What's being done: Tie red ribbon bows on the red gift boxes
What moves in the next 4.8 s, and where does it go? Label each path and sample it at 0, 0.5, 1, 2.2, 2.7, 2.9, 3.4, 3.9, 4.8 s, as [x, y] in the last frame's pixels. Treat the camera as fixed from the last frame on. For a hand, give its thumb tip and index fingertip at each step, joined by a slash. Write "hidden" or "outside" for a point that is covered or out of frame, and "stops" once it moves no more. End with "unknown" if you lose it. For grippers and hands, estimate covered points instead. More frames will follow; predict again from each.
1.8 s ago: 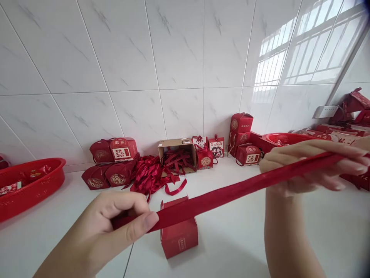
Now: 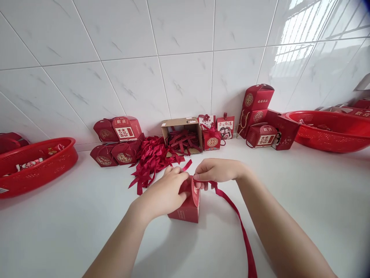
small red gift box with rounded flaps: [186, 203] [186, 203] [185, 204] [180, 198] [181, 199] [181, 200] [182, 201] [181, 204] [180, 231]
red satin ribbon: [239, 220] [240, 220] [239, 220] [207, 207] [208, 205] [209, 205] [210, 206] [210, 207] [192, 184]
left hand: [184, 192]/[189, 191] [189, 185]/[194, 184] [190, 181]/[192, 189] [165, 176]/[168, 175] [164, 177]/[171, 171] [165, 177]/[171, 170] [165, 178]/[172, 171] [166, 183]/[173, 174] [131, 162]/[130, 160]
right hand: [195, 180]/[200, 191] [196, 181]/[202, 190] [193, 181]/[201, 191] [178, 165]/[184, 173] [178, 170]/[179, 176] [177, 169]/[177, 176] [177, 174]/[180, 181] [175, 176]/[177, 184] [215, 182]/[214, 182]

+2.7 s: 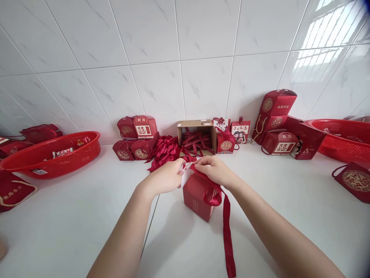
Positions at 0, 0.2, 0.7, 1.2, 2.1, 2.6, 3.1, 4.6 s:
small red gift box with rounded flaps: [200, 195] [201, 195] [201, 196] [202, 199] [204, 223] [204, 223] [204, 223] outside
red satin ribbon: [226, 205] [227, 205] [227, 205] [228, 207] [209, 183] [201, 198] [202, 201] [198, 231]
left hand: [183, 173]/[188, 168] [184, 173]/[188, 167] [183, 174]/[189, 168] [185, 178]/[191, 171] [154, 156]/[152, 154] [169, 204]/[171, 206] [168, 206]/[177, 203] [152, 151]/[162, 145]
right hand: [196, 168]/[197, 174] [195, 166]/[195, 173] [195, 172]/[198, 179] [194, 173]/[195, 181] [234, 182]/[231, 183] [232, 217]/[230, 208] [234, 216]/[218, 223] [255, 152]/[250, 156]

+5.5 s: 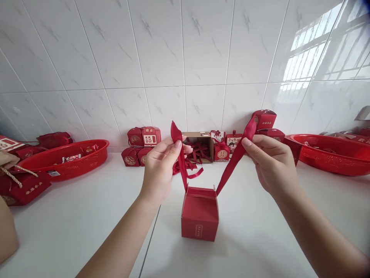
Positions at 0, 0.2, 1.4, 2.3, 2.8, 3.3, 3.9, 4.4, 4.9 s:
small red gift box with rounded flaps: [200, 215] [208, 224] [207, 226] [206, 222] [205, 224] [213, 228] [208, 234] [198, 225] [199, 224]
red satin ribbon: [201, 193] [207, 201] [202, 200] [204, 209] [204, 211] [210, 207] [207, 209] [201, 210] [202, 208]
left hand: [181, 143]/[184, 140] [189, 147]/[191, 141] [157, 191]/[155, 174] [179, 203]/[175, 203] [185, 220]/[179, 230] [203, 206]/[210, 211] [200, 209]/[209, 215] [180, 197]/[184, 198] [178, 198]/[182, 198]
right hand: [244, 142]/[242, 144] [231, 143]/[228, 145] [247, 180]/[238, 185] [226, 204]/[221, 199] [235, 218]/[250, 230] [219, 203]/[223, 213] [214, 217]/[217, 217] [225, 225]/[230, 233] [228, 224]/[232, 231]

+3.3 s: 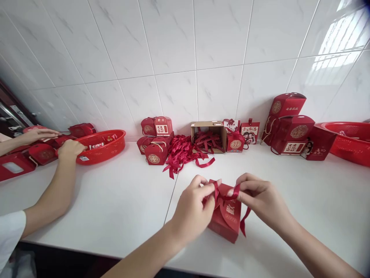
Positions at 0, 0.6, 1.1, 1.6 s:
small red gift box with rounded flaps: [224, 214] [218, 219] [208, 209] [209, 208]
red satin ribbon: [221, 194] [218, 196] [211, 196] [213, 195]
left hand: [214, 193]/[222, 198] [211, 195]/[220, 202] [191, 183]/[195, 185] [189, 184]/[193, 184]
right hand: [231, 191]/[234, 201] [225, 204]/[229, 204] [237, 212]/[241, 220] [239, 212]/[244, 219]

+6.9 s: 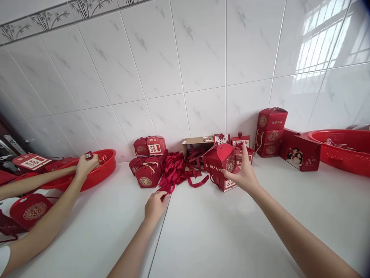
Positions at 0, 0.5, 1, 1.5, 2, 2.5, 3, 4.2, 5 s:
red gift box with red rope handle: [220, 158] [187, 202] [187, 202] [187, 202] [190, 202] [192, 205] [193, 207] [197, 209] [199, 210]
red satin ribbon: [168, 188] [156, 183] [190, 205] [223, 218] [227, 228] [226, 231] [222, 230] [213, 224] [216, 225]
left hand: [166, 194]/[168, 195] [146, 177]/[149, 178] [179, 223]/[183, 226] outside [186, 191]/[190, 182] [188, 194]/[196, 187] [193, 183]/[195, 186] [180, 191]/[178, 185] [184, 193]/[180, 186]
right hand: [222, 168]/[244, 143] [198, 205]/[201, 175] [207, 163]/[203, 165] [238, 150]/[239, 147] [202, 177]/[208, 185] [202, 188]/[206, 195] [195, 181]/[191, 179] [190, 187]/[190, 192] [191, 192]/[193, 197]

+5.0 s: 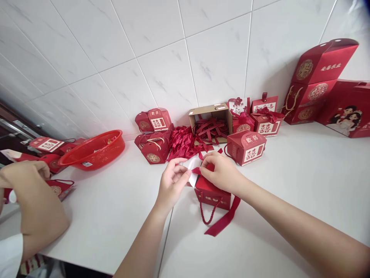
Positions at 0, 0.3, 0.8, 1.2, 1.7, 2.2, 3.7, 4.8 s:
red gift box with red rope handle: [213, 188] [213, 188] [213, 189] [214, 189] [217, 188] [217, 186] [206, 206] [206, 197]
red satin ribbon: [235, 204] [236, 203] [236, 203] [224, 174] [231, 179] [223, 171] [207, 182] [204, 176]
left hand: [193, 170]/[187, 162] [193, 171]/[188, 162] [194, 171]/[189, 163] [179, 179]/[169, 182] [203, 173]/[200, 181] [185, 181]/[183, 179] [172, 119]/[187, 121] [180, 118]/[185, 117]
right hand: [202, 168]/[204, 173] [204, 164]/[206, 170] [200, 167]/[200, 172] [212, 154]/[208, 152] [232, 181]/[236, 179] [248, 170]/[255, 170] [227, 107]/[224, 119] [233, 109]/[236, 115]

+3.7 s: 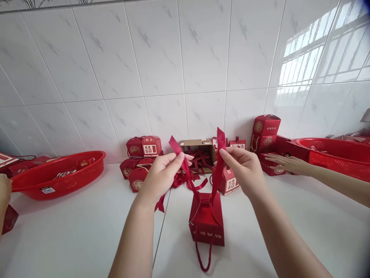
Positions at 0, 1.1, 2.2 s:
red gift box with red rope handle: [207, 220] [207, 211] [207, 213]
red satin ribbon: [207, 200] [206, 194] [202, 172]
left hand: [186, 152]/[192, 153] [194, 153]/[196, 152] [196, 160]/[198, 155]
right hand: [220, 149]/[217, 155] [223, 150]/[224, 153] [218, 167]/[207, 171]

